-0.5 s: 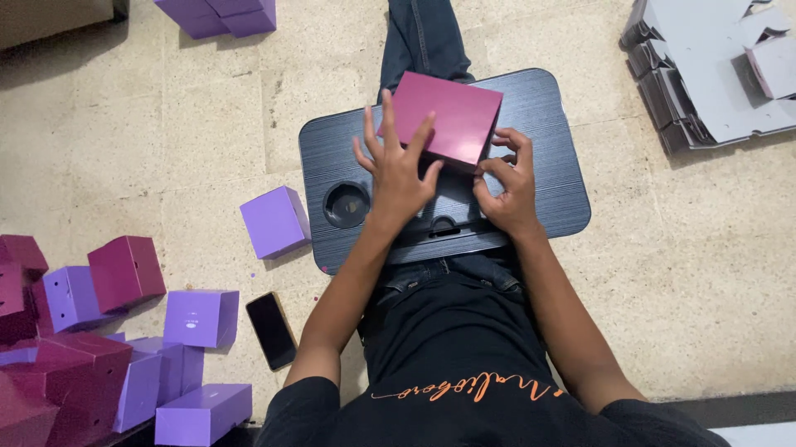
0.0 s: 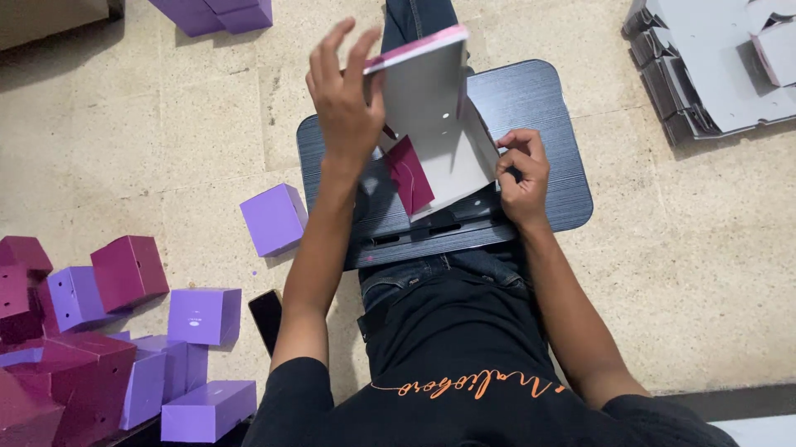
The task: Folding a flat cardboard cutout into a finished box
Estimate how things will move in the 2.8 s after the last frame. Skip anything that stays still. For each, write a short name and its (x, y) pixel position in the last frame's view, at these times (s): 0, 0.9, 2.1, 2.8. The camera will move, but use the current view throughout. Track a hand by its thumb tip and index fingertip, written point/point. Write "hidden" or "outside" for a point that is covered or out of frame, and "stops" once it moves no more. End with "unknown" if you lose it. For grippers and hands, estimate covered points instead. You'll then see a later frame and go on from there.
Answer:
magenta cardboard box: (429, 130) (427, 114) (397, 140) (390, 140)
left hand: (377, 69)/(374, 27) (442, 170)/(449, 152) (440, 176)/(443, 172) (445, 189)/(441, 183)
right hand: (505, 166)/(499, 176) (447, 186)/(456, 178) (469, 159)/(468, 149) (453, 173)/(443, 165)

